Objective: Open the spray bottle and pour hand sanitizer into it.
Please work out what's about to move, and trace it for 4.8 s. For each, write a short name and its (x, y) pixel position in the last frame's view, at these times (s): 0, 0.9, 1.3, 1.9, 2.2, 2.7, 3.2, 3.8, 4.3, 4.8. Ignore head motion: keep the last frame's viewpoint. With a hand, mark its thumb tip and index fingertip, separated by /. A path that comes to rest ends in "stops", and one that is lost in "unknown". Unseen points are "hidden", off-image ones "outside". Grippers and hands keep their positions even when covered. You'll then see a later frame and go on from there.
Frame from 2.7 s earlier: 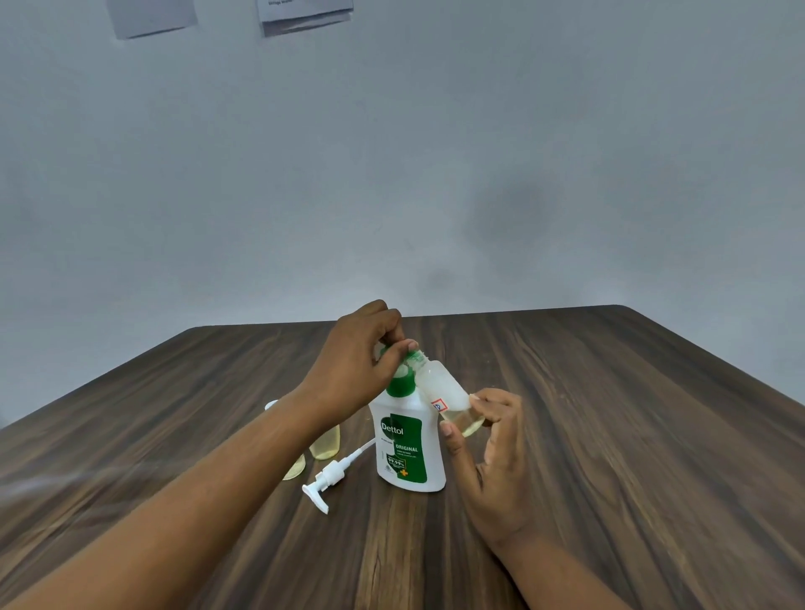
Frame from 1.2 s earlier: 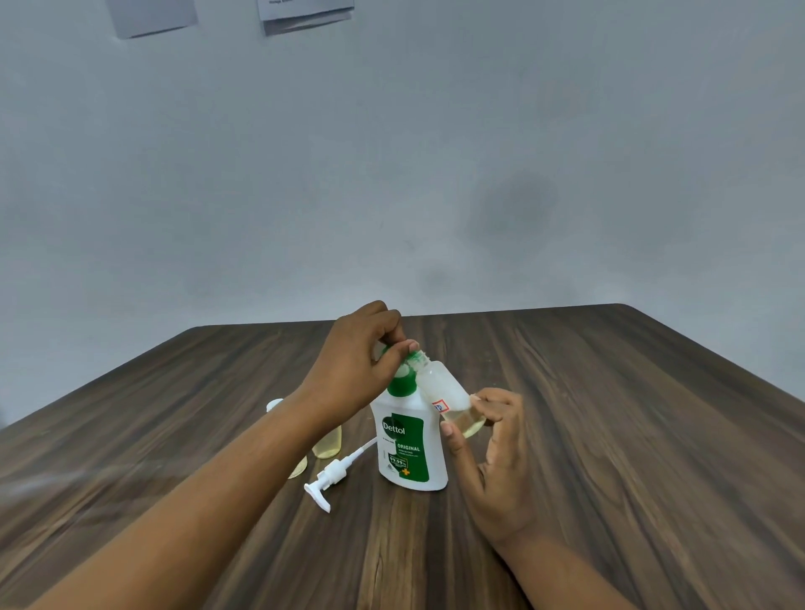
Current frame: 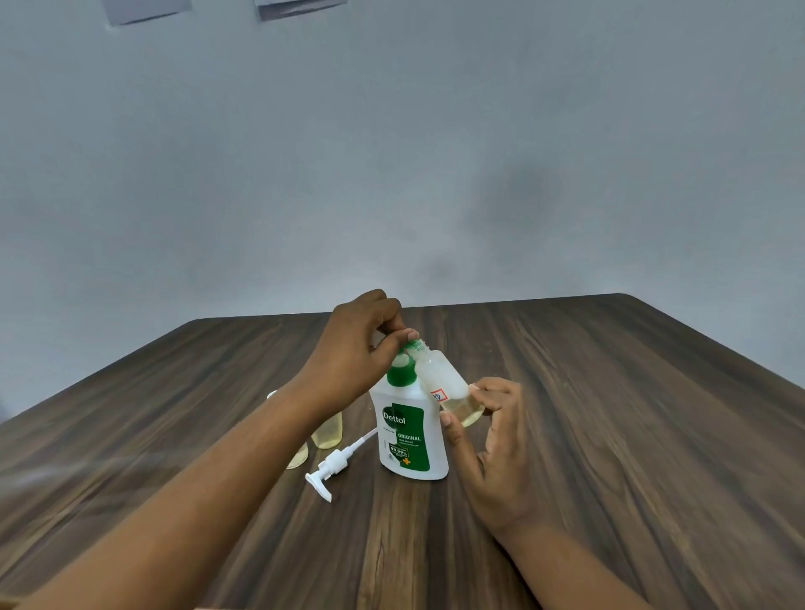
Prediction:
right hand: (456, 405)/(470, 391) (457, 405)/(470, 393) (458, 406)/(471, 392) (455, 406)/(469, 394) (457, 407)/(469, 395) (453, 407)/(470, 393) (455, 408)/(470, 395) (458, 408)/(471, 394) (448, 412)/(467, 391) (437, 411)/(444, 380)

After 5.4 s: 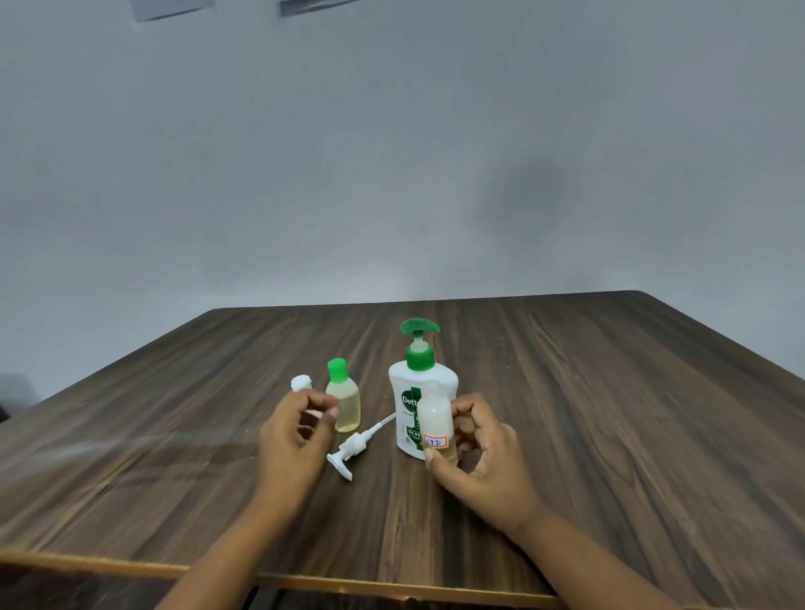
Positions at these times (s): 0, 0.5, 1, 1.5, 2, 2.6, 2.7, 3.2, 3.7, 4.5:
small clear bottle with red sticker: (436, 428) (408, 469) stops
white pump cap with tube: (353, 445) (353, 450) (310, 407) (346, 377) (400, 421) (398, 418) (397, 418) (403, 419) (400, 425) (400, 425)
left hand: (337, 409)/(339, 408) (359, 453)/(347, 447) (314, 423)/(308, 402) (349, 382)/(351, 371) (425, 437)/(429, 388) (404, 436)/(406, 408) (417, 441)/(397, 405) (412, 428)/(417, 418) (410, 432)/(388, 387) (414, 440)/(420, 411)
right hand: (424, 451)/(440, 420) (402, 494)/(410, 458) (401, 491)/(402, 453) (402, 488)/(400, 448) (400, 488)/(395, 451) (399, 484)/(397, 456) (401, 485)/(395, 451) (404, 483)/(399, 459) (401, 483)/(401, 465) (400, 486)/(396, 456)

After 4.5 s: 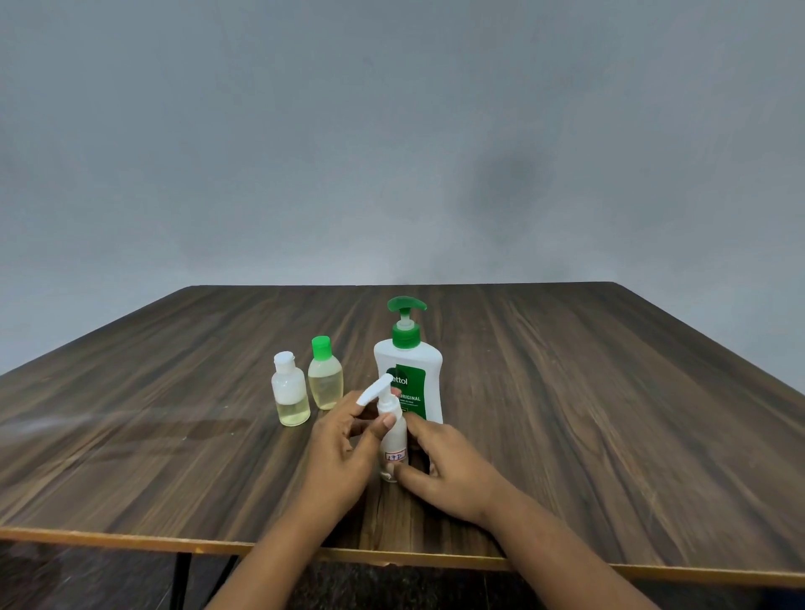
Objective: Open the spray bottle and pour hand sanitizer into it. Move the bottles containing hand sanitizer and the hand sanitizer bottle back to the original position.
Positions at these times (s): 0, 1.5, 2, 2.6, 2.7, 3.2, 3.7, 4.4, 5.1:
small clear bottle with red sticker: (394, 443) (389, 442) (386, 441) (386, 443) (381, 444) (347, 426) (355, 418) stops
white pump cap with tube: (386, 399) (384, 402) (383, 402) (381, 407) (376, 412) (339, 381) (350, 374) stops
left hand: (399, 414)/(406, 387) (410, 433)/(391, 380) (401, 424)/(382, 370) (383, 425)/(369, 371) (407, 435)/(381, 379) (360, 401)/(331, 365) (375, 413)/(344, 377) (359, 422)/(320, 395) (384, 452)/(342, 397)
right hand: (384, 459)/(379, 431) (370, 466)/(363, 458) (371, 456)/(361, 443) (359, 452)/(356, 412) (365, 453)/(356, 409) (362, 460)/(365, 424) (376, 446)/(398, 458) (421, 415)/(448, 389) (403, 432)/(440, 379)

